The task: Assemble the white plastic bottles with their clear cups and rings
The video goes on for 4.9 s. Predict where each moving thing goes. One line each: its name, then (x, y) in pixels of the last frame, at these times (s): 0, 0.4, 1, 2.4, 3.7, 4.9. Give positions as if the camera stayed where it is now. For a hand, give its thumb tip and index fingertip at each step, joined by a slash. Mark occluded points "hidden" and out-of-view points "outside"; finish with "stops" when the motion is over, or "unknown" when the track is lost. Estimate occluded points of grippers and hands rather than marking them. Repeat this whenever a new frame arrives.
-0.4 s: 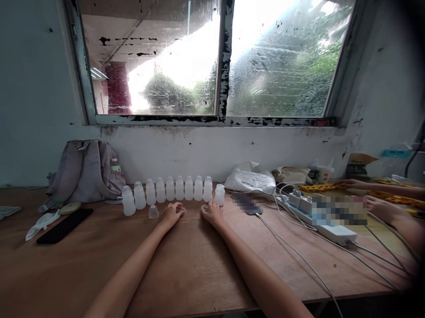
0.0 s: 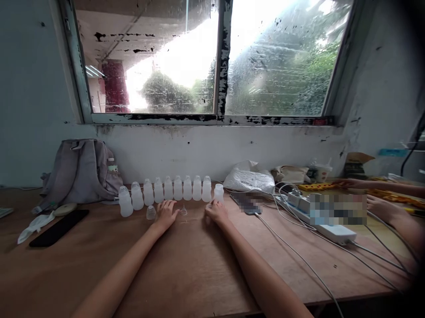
white plastic bottle: (207, 191) (207, 191) (207, 191) (187, 218) (178, 219) (184, 229)
clear plastic cup: (207, 179) (207, 179) (207, 179) (195, 201) (165, 204) (156, 209)
left hand: (177, 210)/(177, 203) (153, 210)/(155, 204) (152, 211)/(153, 204) (189, 224)/(185, 207) (163, 195)/(165, 199) (151, 201)/(155, 204)
right hand: (208, 208)/(212, 204) (211, 209)/(215, 204) (183, 218)/(179, 214) (188, 208)/(195, 195) (178, 229)/(181, 216) (187, 237)/(186, 222)

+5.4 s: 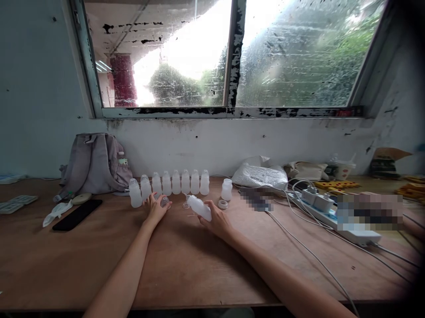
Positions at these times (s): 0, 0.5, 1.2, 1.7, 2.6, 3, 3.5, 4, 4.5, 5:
white plastic bottle: (201, 208) (200, 209) (198, 217) (196, 218) (204, 206) (224, 192) (212, 195) (200, 196) (215, 187) (216, 188)
white plastic ring: (191, 201) (191, 201) (188, 210) (189, 208) (189, 205) (186, 216) stops
clear silicone nipple: (187, 197) (186, 198) hidden hidden (184, 204) (185, 211) (185, 212) stops
left hand: (170, 202)/(166, 197) (166, 202)/(163, 197) (186, 208)/(192, 200) (185, 216)/(190, 212) (182, 202)/(181, 208) (185, 204)/(180, 216) (203, 205)/(199, 199) (198, 210)/(193, 196) (189, 222)/(184, 216) (188, 216)/(186, 214)
right hand: (201, 216)/(204, 205) (201, 216)/(203, 205) (200, 212)/(200, 214) (200, 226)/(197, 214) (206, 214)/(203, 200) (223, 193)/(224, 191) (211, 201)/(212, 200) (212, 191)/(212, 191) (217, 182)/(217, 181) (218, 182)/(218, 178)

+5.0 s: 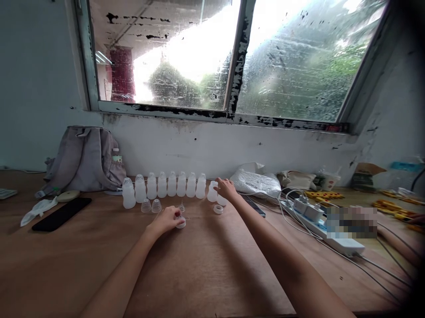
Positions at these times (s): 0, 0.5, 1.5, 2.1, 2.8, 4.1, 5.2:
white plastic bottle: (201, 188) (201, 188) (201, 188) (201, 188) (201, 188) (189, 225) (186, 223)
clear plastic cup: (202, 177) (202, 177) (202, 177) (202, 177) (202, 177) (176, 224) (169, 228)
white plastic ring: (218, 209) (218, 209) (229, 208) hidden hidden (225, 211) (225, 211)
white plastic ring: (181, 223) (193, 217) (219, 209) (211, 206) (211, 208) stops
clear silicone nipple: (179, 219) (189, 214) (189, 207) (187, 207) hidden (189, 208) (189, 208)
left hand: (184, 220)/(182, 218) (190, 212)/(192, 212) (192, 209)/(192, 206) (189, 210)/(190, 203) (192, 197)/(192, 192) (182, 231)/(181, 220) (173, 240)/(170, 238)
right hand: (215, 186)/(215, 182) (193, 224)/(192, 209) (226, 207)/(228, 201) (212, 209)/(213, 203) (211, 212)/(213, 205) (196, 233)/(190, 218) (197, 221)/(185, 217)

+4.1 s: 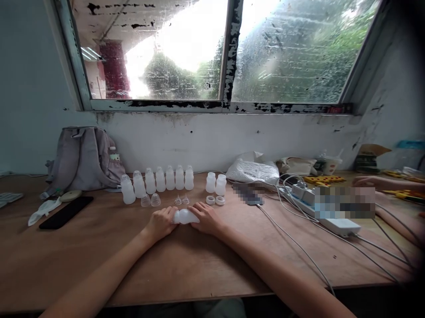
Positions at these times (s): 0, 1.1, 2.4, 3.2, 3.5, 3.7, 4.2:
white plastic bottle: (187, 216) (183, 214) (198, 202) (196, 207) (197, 207) (197, 207) (197, 211)
clear plastic cup: (174, 216) (166, 220) (155, 197) (161, 204) (165, 199) stops
white plastic ring: hidden (172, 218) (187, 199) (186, 204) (187, 204) (187, 204) (189, 209)
left hand: (180, 222)/(178, 212) (170, 231)/(167, 229) (157, 200)/(152, 187) (162, 206)/(162, 199) (164, 201)/(166, 194) (164, 201)/(166, 192) (186, 213)/(188, 206)
right hand: (193, 223)/(187, 209) (193, 212)/(181, 208) (204, 210)/(201, 198) (200, 214)/(197, 203) (202, 214)/(198, 203) (202, 214)/(199, 203) (198, 218)/(197, 206)

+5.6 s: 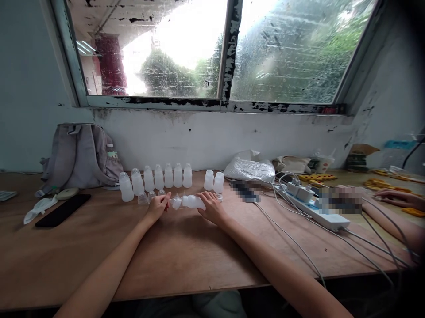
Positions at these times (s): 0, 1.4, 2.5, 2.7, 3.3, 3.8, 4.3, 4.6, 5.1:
white plastic bottle: (194, 202) (199, 178) stops
white plastic ring: (177, 203) (177, 213) (186, 202) (196, 197) (201, 193) (204, 196) stops
clear silicone nipple: (171, 202) (175, 209) (184, 201) (192, 196) (193, 195) (194, 194) (195, 197) stops
left hand: (171, 195)/(168, 208) (181, 215)/(179, 211) (188, 200)/(189, 195) (196, 195)/(198, 191) (196, 194)/(200, 190) (195, 196)/(196, 190) (195, 197)/(197, 195) (195, 197)/(197, 196) (195, 199)/(195, 192)
right hand: (199, 207)/(196, 196) (200, 172)/(199, 172) (191, 206)/(187, 194) (200, 200)/(195, 190) (204, 197)/(200, 188) (204, 199)/(203, 192) (203, 200)/(203, 194) (203, 201)/(205, 192) (219, 200)/(216, 194)

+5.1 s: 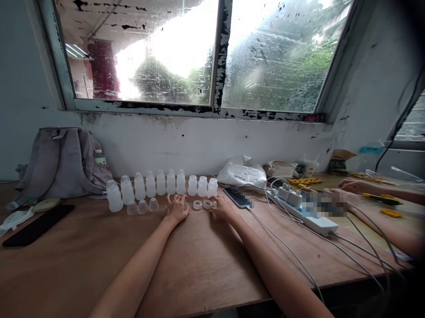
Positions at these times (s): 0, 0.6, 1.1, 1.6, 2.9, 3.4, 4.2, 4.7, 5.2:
white plastic bottle: (181, 184) (181, 184) (181, 184) (183, 182) (204, 199) (203, 202) (188, 218) (189, 211) (193, 209)
clear plastic cup: (181, 173) (181, 173) (181, 173) (182, 172) (140, 225) (127, 213) (127, 217) stops
white ring with clear nipple: hidden hidden hidden hidden (193, 201) (192, 204) (178, 221) (177, 213) (178, 212)
left hand: (188, 207)/(189, 199) (186, 207)/(184, 205) (184, 180)/(184, 172) (185, 176)/(184, 167) (148, 223)/(140, 221) (135, 217)/(123, 211) (181, 227)/(179, 220) (177, 221)/(179, 209) (171, 205)/(168, 220)
right hand: (213, 207)/(209, 200) (213, 207)/(208, 201) (214, 205)/(208, 200) (210, 197)/(205, 193) (213, 187)/(209, 193) (211, 191)/(206, 196) (196, 203)/(194, 212) (200, 203)/(195, 202) (203, 198)/(199, 201)

